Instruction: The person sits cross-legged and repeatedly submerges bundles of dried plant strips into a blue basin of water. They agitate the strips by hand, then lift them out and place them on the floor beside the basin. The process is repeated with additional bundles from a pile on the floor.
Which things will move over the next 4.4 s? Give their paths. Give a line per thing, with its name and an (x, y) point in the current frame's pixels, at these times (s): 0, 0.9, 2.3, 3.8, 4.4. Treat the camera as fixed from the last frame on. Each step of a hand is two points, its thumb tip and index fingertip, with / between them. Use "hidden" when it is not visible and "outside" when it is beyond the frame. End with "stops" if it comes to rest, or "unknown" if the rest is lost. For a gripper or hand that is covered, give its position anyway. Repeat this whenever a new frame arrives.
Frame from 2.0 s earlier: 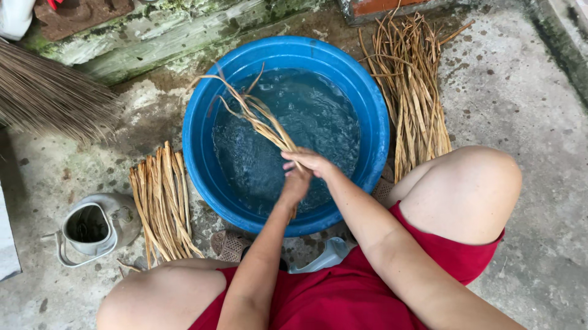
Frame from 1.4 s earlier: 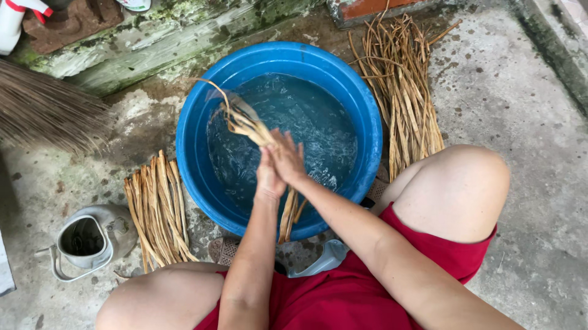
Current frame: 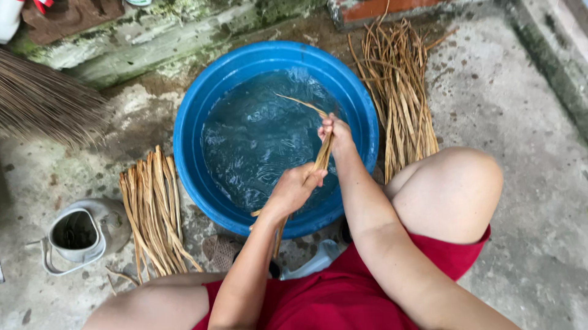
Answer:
bundle of dried plant strips: (320, 163) (245, 155) (272, 152) (242, 121) (221, 146)
left hand: (322, 173)/(317, 182) (276, 166)/(264, 169) (300, 188)/(298, 191) (260, 134)/(263, 136) (222, 169)/(230, 178)
right hand: (330, 109)/(320, 111) (286, 165)/(290, 155) (285, 199)/(282, 201) (268, 121)/(273, 131) (371, 59)/(362, 64)

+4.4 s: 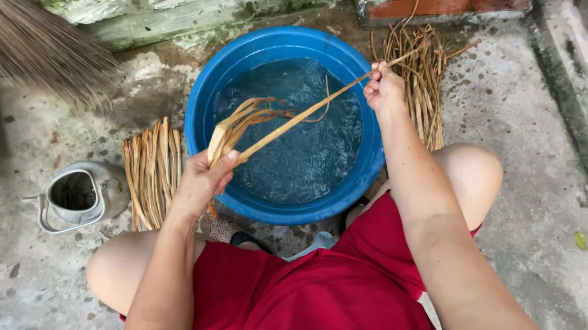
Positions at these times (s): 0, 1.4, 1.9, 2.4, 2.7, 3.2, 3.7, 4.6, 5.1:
bundle of dried plant strips: (231, 126) (269, 114) (268, 116) (220, 117) (265, 116) (226, 129) (270, 135) (253, 149) (242, 146)
left hand: (233, 149)/(240, 159) (259, 138)/(264, 140) (255, 144)/(258, 153) (225, 133)/(229, 130) (268, 145)/(271, 144) (208, 131)/(217, 127) (272, 154)/(268, 163) (252, 159)/(246, 167) (192, 152)/(200, 152)
right hand: (389, 60)/(379, 64) (321, 78)/(326, 88) (342, 90)/(334, 89) (320, 87)/(321, 80) (268, 124)/(272, 136) (361, 98)/(354, 102) (273, 121)/(270, 125) (284, 146)/(267, 117) (318, 144)/(316, 147)

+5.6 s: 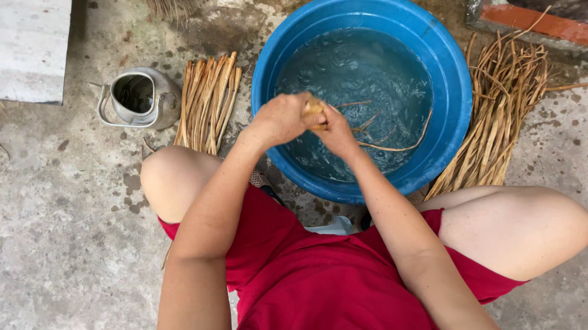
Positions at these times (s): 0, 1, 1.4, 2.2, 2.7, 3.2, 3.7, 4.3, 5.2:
bundle of dried plant strips: (317, 117) (332, 100) (322, 98) (328, 103) (333, 103) (335, 108) (350, 141) (327, 119) (333, 134)
left hand: (322, 118)/(309, 107) (323, 84)/(323, 112) (331, 78)/(333, 74) (349, 109)/(347, 100) (351, 110)/(352, 99) (345, 108)/(350, 104) (348, 142)/(350, 140) (330, 114)/(336, 120) (335, 130)/(337, 141)
right hand: (303, 125)/(307, 100) (320, 100)/(314, 110) (321, 110)/(319, 113) (391, 73)/(371, 81) (350, 85)/(352, 82) (413, 78)/(375, 75) (418, 77)/(406, 77) (363, 85)/(350, 76) (339, 94)/(339, 81)

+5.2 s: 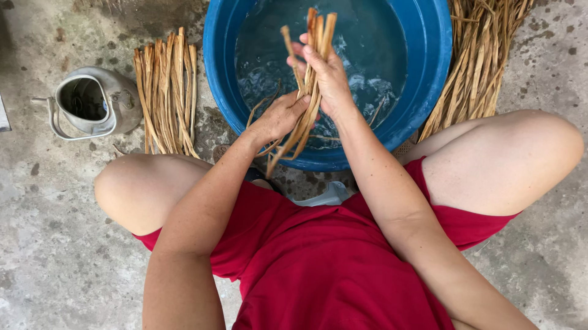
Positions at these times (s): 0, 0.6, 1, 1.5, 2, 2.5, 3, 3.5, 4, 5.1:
bundle of dried plant strips: (309, 99) (317, 94) (271, 74) (351, 39) (330, 66) (280, 71) (390, 91) (474, 107) hidden hidden
left hand: (309, 95)/(315, 105) (322, 96)/(317, 109) (284, 71)/(278, 82) (239, 54)/(218, 13) (298, 113)/(293, 104) (285, 32)/(284, 34) outside (225, 35)/(231, 31) (208, 39)/(209, 33) (172, 136)/(152, 136)
right hand: (305, 52)/(304, 37) (337, 33)/(326, 36) (319, 67)/(322, 21) (367, 82)/(370, 81) (336, 117)/(335, 119) (303, 111)/(314, 109) (458, 75)/(460, 78) (453, 121)/(469, 117) (472, 123)/(491, 116) (454, 81)/(444, 56)

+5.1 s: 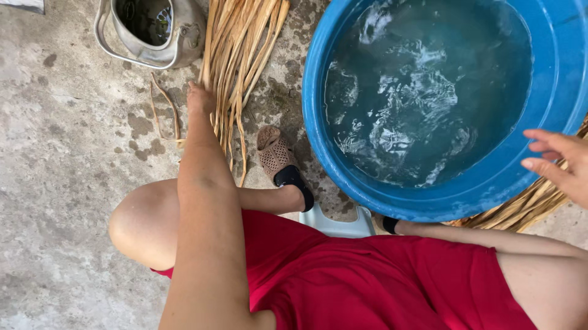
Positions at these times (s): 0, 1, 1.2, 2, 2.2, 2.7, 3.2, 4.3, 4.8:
bundle of dried plant strips: (210, 60) (190, 18) (96, 48) (418, 80) (395, 72) (392, 73) (421, 59) (390, 67) (404, 83)
left hand: (211, 81)/(187, 71) (204, 42)/(188, 34) (172, 8)/outside (439, 33)/(459, 8) (371, 56)/(353, 38) (374, 113)/(359, 123) (399, 95)/(408, 103) (366, 73)/(380, 89) (391, 118)/(379, 114)
right hand: (526, 163)/(530, 133) (505, 136)/(510, 104) (497, 138)/(501, 103) (396, 97)/(425, 77) (434, 105)/(431, 112) (384, 112)/(383, 117) (408, 89)/(419, 85) (370, 90)/(367, 87) (389, 107)/(379, 108)

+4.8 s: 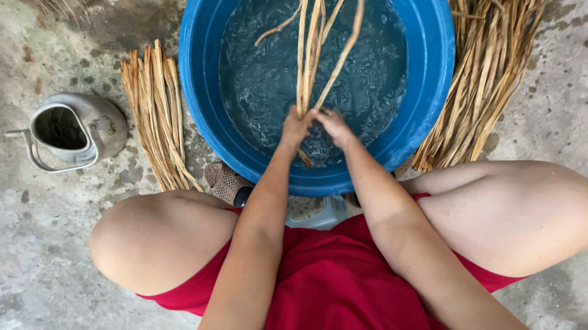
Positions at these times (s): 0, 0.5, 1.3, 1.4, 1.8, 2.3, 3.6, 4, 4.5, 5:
bundle of dried plant strips: (311, 69) (330, 79) (271, 83) (278, 80) (280, 78) (321, 84) (319, 97) (324, 91) (301, 90) (323, 83)
left hand: (319, 103)/(310, 104) (343, 135)/(340, 127) (268, 66)/(293, 62) (280, 68)/(299, 62) (282, 68)/(302, 61) (335, 103)/(332, 110) (316, 73)/(330, 75) (330, 89)/(333, 109) (312, 97)/(314, 99) (305, 99)/(311, 114)
right hand: (310, 94)/(307, 99) (318, 94)/(323, 96) (268, 90)/(280, 65) (274, 82)/(286, 59) (282, 81)/(287, 62) (309, 77)/(307, 80) (309, 58)/(310, 66) (317, 56)/(309, 61) (359, 14)/(340, 13) outside

